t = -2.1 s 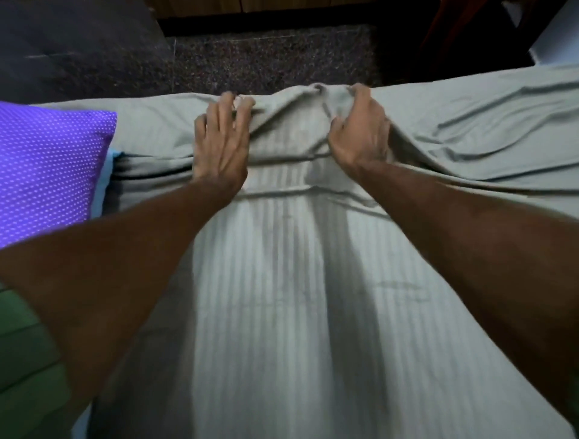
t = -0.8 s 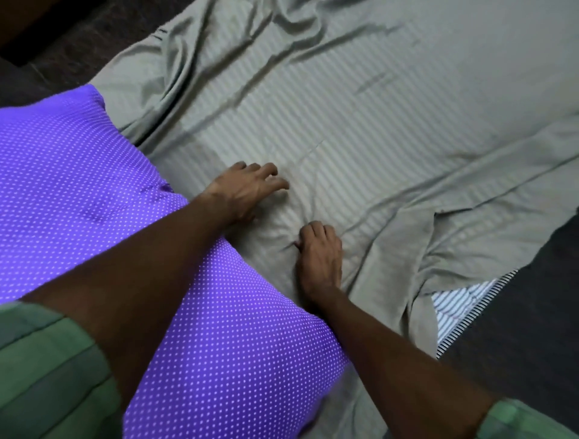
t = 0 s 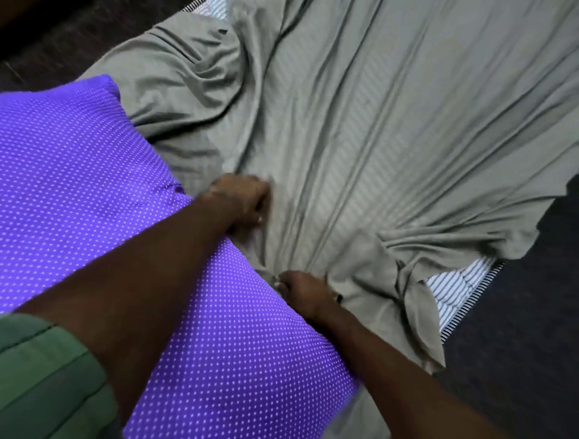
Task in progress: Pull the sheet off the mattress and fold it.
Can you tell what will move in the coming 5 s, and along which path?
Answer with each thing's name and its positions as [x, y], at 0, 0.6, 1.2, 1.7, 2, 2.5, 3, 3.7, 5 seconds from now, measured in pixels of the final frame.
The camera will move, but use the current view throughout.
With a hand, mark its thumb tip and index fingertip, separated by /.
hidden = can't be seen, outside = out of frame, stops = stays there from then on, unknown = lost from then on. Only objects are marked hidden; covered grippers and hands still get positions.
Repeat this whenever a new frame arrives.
grey-beige bed sheet: [362, 145] [363, 133] [366, 143] [357, 146] [361, 150] [354, 150] [353, 158] [348, 168] [337, 191]
left hand: [260, 222]/[260, 201] [278, 194]/[279, 190] [265, 200]/[268, 191] [260, 215]/[269, 189] [274, 206]/[266, 202] [257, 213]/[261, 211] [275, 216]/[287, 202] [268, 223]/[285, 197] [292, 213]/[306, 191]
right hand: [276, 286]/[284, 297] [297, 235]/[300, 237] [315, 247]/[317, 243] [308, 248]/[323, 235] [316, 244]/[315, 242] [310, 252]/[320, 238] [313, 260]/[320, 244] [323, 249]/[317, 239] [323, 246]/[331, 225]

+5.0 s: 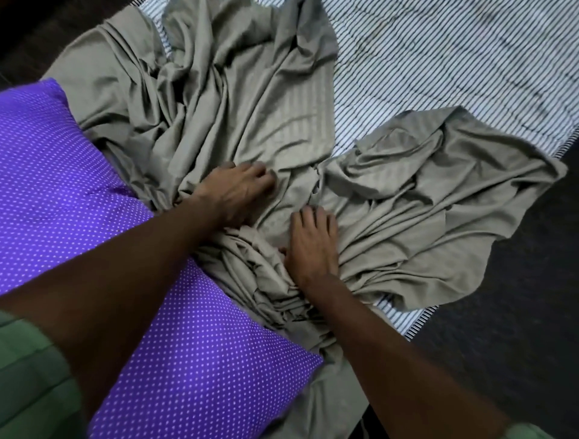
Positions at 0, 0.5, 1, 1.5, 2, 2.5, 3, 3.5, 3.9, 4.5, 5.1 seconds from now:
grey-beige bed sheet: [294, 186] [253, 198] [239, 209] [242, 227] [216, 163] [236, 166] [190, 179] [146, 118] [180, 176] stops
purple dotted pillow: [118, 262] [118, 262] [118, 262] [118, 262] [118, 262] [118, 262] [118, 262] [118, 262] [79, 319] [120, 311] [137, 256]
left hand: [252, 209]/[267, 186] [220, 200]/[214, 192] [324, 256]/[316, 254] [319, 300]/[307, 289] [275, 197]/[280, 173] [224, 128]/[227, 91] [156, 128]/[132, 114] [123, 140]/[116, 135] outside outside outside
right hand: [286, 242]/[295, 220] [270, 248]/[268, 246] [322, 263]/[328, 265] [305, 345]/[304, 350] [290, 188]/[284, 184] [236, 93]/[246, 84] [148, 88]/[152, 108] [123, 151]/[123, 165] [23, 265]/[90, 219] [61, 296]/[97, 273] [130, 217]/[150, 215]

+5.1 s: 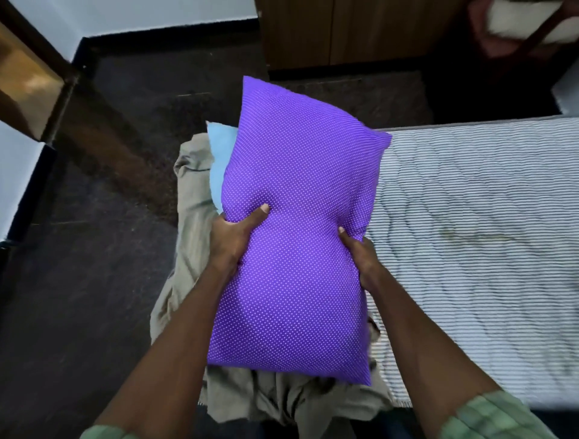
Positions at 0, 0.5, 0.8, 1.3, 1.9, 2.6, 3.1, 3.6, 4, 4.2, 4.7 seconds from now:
grey-beige bed sheet: [194, 262] [194, 262] [194, 262] [298, 227] [264, 258] [263, 261] [286, 273] [309, 265] [302, 247] [299, 237] [298, 216]
purple dotted pillow: [299, 235] [457, 213] [468, 228] [452, 252] stops
light blue pillow: [220, 163] [386, 135] [399, 195] [383, 238] stops
left hand: [270, 210]/[256, 205] [432, 180]/[408, 187] [438, 269]/[409, 251] [347, 286]/[346, 289] [239, 319]/[244, 308] [294, 293]/[296, 299] [261, 277]/[254, 258] [298, 272]/[303, 266] [279, 238]/[277, 225] [282, 211]/[264, 200] [307, 197]/[305, 197]
right hand: [336, 231]/[335, 233] [536, 186]/[525, 207] [476, 248]/[515, 227] [375, 305]/[375, 289] [260, 307]/[257, 291] [307, 302]/[311, 299] [287, 264]/[280, 256] [298, 240]/[288, 228] [303, 210]/[296, 190] [295, 216]/[298, 206] [310, 196]/[326, 186]

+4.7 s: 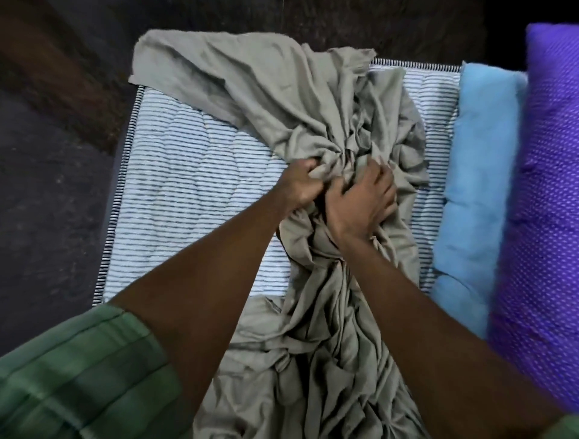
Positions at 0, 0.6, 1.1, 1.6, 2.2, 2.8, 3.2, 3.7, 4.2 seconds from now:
grey-beige bed sheet: [321, 217] [326, 288] [322, 316] [321, 341] [325, 341] outside hidden hidden hidden
left hand: [331, 178]/[326, 177] [298, 318]/[274, 289] [284, 279]/[271, 266] [242, 422]/[238, 388] [224, 396]/[236, 364] outside unknown
right hand: [341, 178]/[371, 163] [342, 315]/[382, 288] [328, 258]/[340, 236] outside/[321, 421] [269, 427]/[283, 373] outside unknown

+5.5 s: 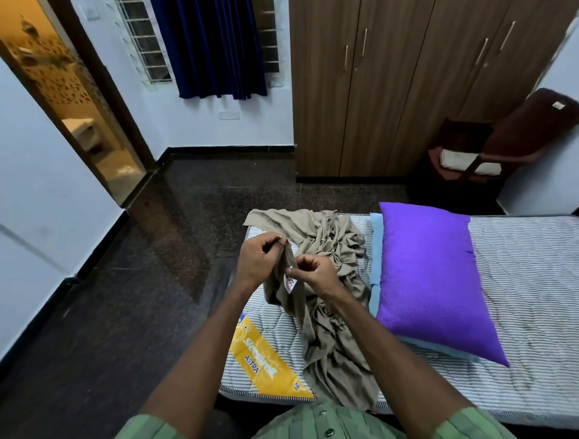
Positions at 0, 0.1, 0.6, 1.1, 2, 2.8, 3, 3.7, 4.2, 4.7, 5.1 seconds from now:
grey-beige bed sheet: [312, 290] [312, 292] [310, 276] [323, 296] [319, 281] [327, 289] [325, 289] [330, 294] [329, 294] [326, 284] [331, 293]
left hand: [282, 240]/[285, 246] [283, 239]/[283, 249] [234, 220]/[244, 223] [312, 280]/[313, 260] [255, 224]/[251, 226] [312, 255]/[306, 255] [294, 239]/[291, 238] [327, 258]/[323, 249] [324, 237]/[322, 238] [314, 251]/[308, 220] [330, 259]/[321, 261]
right hand: [290, 272]/[293, 273] [292, 263]/[299, 269] [332, 292]/[328, 286] [314, 282]/[307, 272] [332, 286]/[345, 289] [319, 263]/[332, 274] [332, 269]/[344, 280] [324, 259]/[322, 256] [316, 262]/[316, 266] [335, 254]/[334, 261] [325, 248]/[328, 248]

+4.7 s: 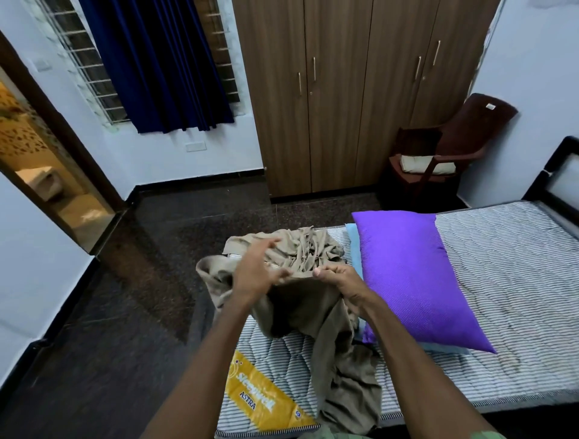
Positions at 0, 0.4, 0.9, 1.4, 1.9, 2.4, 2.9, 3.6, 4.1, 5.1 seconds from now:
left hand: [291, 272]/[281, 243] [308, 278]/[299, 281] [275, 250]/[281, 254] [317, 285]/[317, 264] [236, 236]/[241, 251] [313, 295]/[311, 280] [286, 274]/[272, 253] [292, 262]/[278, 242] [289, 261]/[285, 263] [313, 290]/[318, 276]
right hand: [311, 272]/[312, 279] [301, 267]/[304, 267] [300, 284]/[303, 283] [308, 287]/[302, 277] [333, 290]/[331, 292] [309, 287]/[306, 280] [321, 293]/[326, 283] [324, 305]/[328, 291] [319, 283]/[330, 290] [320, 287]/[317, 292]

